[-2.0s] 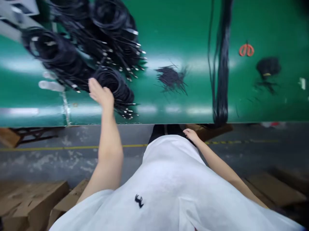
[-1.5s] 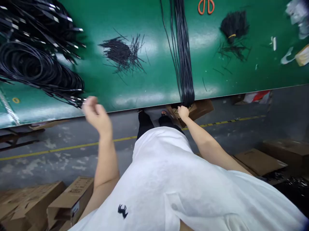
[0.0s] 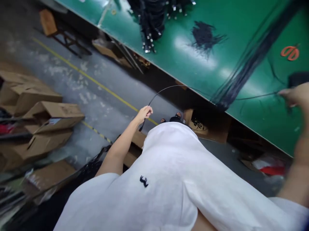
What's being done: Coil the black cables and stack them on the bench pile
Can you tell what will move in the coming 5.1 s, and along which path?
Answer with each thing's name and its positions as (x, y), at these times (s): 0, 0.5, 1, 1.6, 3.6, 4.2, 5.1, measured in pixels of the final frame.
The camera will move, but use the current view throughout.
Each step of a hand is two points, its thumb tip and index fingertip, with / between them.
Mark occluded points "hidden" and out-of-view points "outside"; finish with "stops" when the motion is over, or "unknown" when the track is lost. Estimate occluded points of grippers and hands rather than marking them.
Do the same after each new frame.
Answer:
black cable: (186, 87) (153, 96) (177, 112) (170, 110) (154, 99) (190, 106) (175, 99)
left hand: (152, 107)/(154, 111) (113, 92)/(125, 90) (177, 114)/(180, 119) (159, 90)/(164, 92) (140, 85)/(150, 84) (193, 105)/(191, 113) (171, 87)/(176, 94)

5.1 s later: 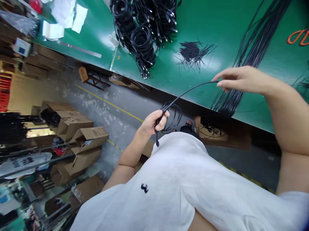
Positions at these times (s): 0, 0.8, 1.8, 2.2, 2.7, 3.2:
black cable: (169, 117) (155, 116) (172, 125) (164, 123) (145, 119) (150, 120)
left hand: (163, 108)/(167, 115) (129, 109)/(138, 105) (176, 136)/(187, 133) (151, 119)/(159, 124) (150, 112)/(155, 112) (125, 111)/(132, 109)
right hand: (214, 86)/(211, 84) (218, 95)/(217, 97) (188, 120)/(187, 123) (207, 96)/(207, 101) (183, 141)/(185, 142) (205, 103)/(209, 105)

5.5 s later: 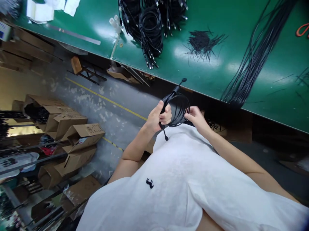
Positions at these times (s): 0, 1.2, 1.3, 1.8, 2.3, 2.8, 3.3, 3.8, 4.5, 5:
black cable: (176, 110) (173, 115) (171, 110) (172, 100) (175, 112) (172, 127) (178, 109) (175, 99) (196, 76) (185, 74)
black twist tie: hidden hidden hidden hidden hidden hidden hidden (207, 53) (192, 79) hidden
left hand: (162, 97)/(165, 110) (168, 107)/(171, 114) (163, 100)/(167, 107) (162, 96)/(168, 101) (165, 102)/(166, 113) (175, 119)/(172, 126) (175, 111)/(173, 115) (174, 97)/(172, 105) (193, 76)/(192, 83) (184, 79)/(181, 76)
right hand: (184, 111)/(183, 112) (174, 105)/(172, 105) (175, 98)/(176, 100) (176, 97)/(178, 102) (174, 102)/(177, 101) (174, 123)/(172, 119) (181, 103)/(179, 102) (208, 53)/(208, 54) (189, 76)/(189, 77) (184, 80)/(185, 82)

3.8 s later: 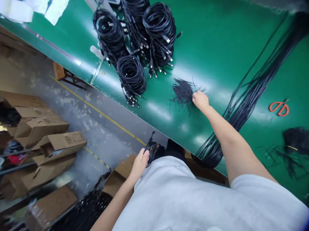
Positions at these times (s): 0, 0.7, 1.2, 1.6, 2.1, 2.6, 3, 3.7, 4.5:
black cable: (151, 150) (171, 138) (161, 131) (162, 137) (166, 136) (168, 140) (172, 126) (174, 121) (155, 77)
black twist tie: (193, 96) (168, 139) hidden hidden hidden hidden hidden hidden hidden
left hand: (149, 151)/(147, 157) (167, 142)/(166, 146) (159, 139)/(160, 128) (162, 140)/(163, 131) (168, 142)/(165, 129) (170, 134)/(178, 126) (176, 131)/(173, 126) (173, 128)/(173, 127) (144, 71)/(149, 73)
right hand: (194, 97)/(194, 97) (164, 138)/(165, 134) (159, 140)/(161, 138) (167, 143)/(163, 142) (173, 141)/(166, 142) (173, 130)/(175, 129) (174, 122)/(176, 123) (171, 124)/(170, 124) (169, 114)/(171, 119)

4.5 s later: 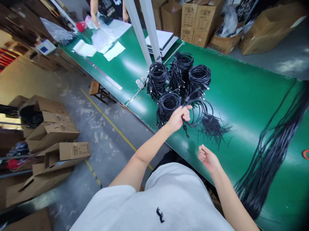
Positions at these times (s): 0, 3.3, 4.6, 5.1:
black cable: (196, 112) hidden (181, 140) (181, 140)
black cable: hidden (192, 192) (190, 202) (173, 190)
right hand: (200, 144)/(200, 149) (236, 209)/(244, 218) (243, 220)/(233, 212) (233, 214)/(228, 213)

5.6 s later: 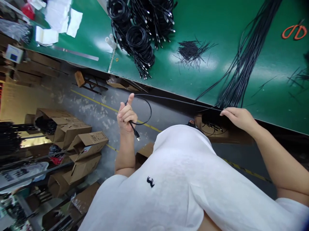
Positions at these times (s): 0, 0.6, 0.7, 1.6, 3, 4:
black cable: (140, 108) (166, 113) (169, 120) (141, 116) (163, 107) (159, 114)
left hand: (122, 101)/(136, 98) (168, 117)/(175, 116) (171, 119)/(179, 120) (131, 104)/(140, 104) (157, 103)/(163, 101) (152, 103)/(158, 98)
right hand: (223, 111)/(222, 115) (189, 111)/(188, 96) (179, 109)/(174, 103) unknown

